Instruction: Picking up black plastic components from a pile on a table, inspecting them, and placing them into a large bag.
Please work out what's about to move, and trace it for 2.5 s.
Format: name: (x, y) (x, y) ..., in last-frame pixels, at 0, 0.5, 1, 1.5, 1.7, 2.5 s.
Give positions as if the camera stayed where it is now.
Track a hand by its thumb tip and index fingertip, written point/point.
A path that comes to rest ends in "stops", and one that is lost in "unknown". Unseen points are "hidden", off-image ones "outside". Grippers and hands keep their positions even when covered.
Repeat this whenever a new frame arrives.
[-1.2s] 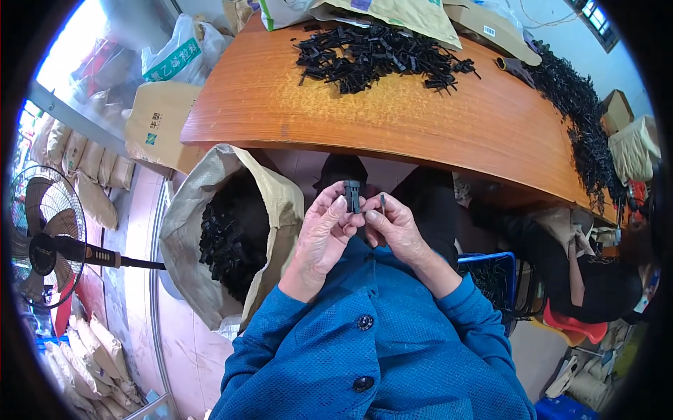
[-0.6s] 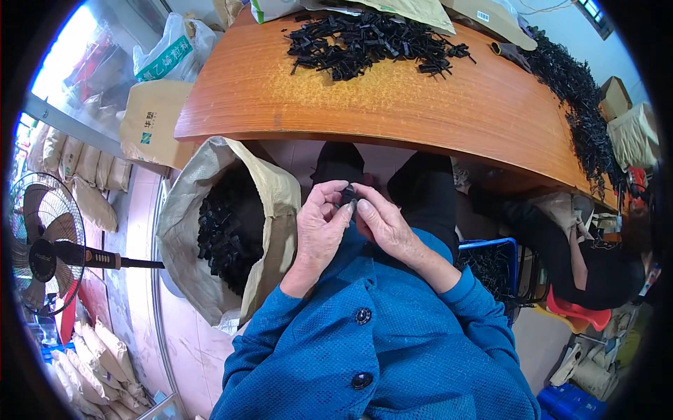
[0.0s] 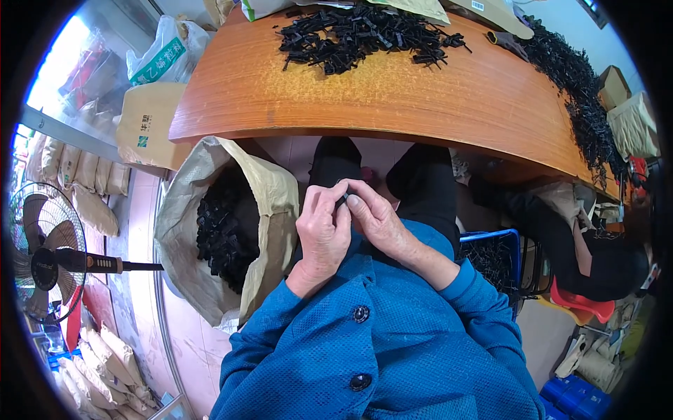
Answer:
black slotted plastic component: (344, 198) (322, 186) (347, 203) (334, 202) (333, 205) (257, 208)
left hand: (342, 204)/(346, 185) (324, 192)/(319, 173) (352, 216)/(351, 190) (342, 212)/(339, 190) (341, 214)/(338, 195) (268, 204)/(262, 194)
right hand: (348, 201)/(339, 186) (353, 198)/(348, 194) (356, 201)/(355, 205) (350, 204)/(345, 213) (347, 207)/(346, 214) (333, 171)/(336, 170)

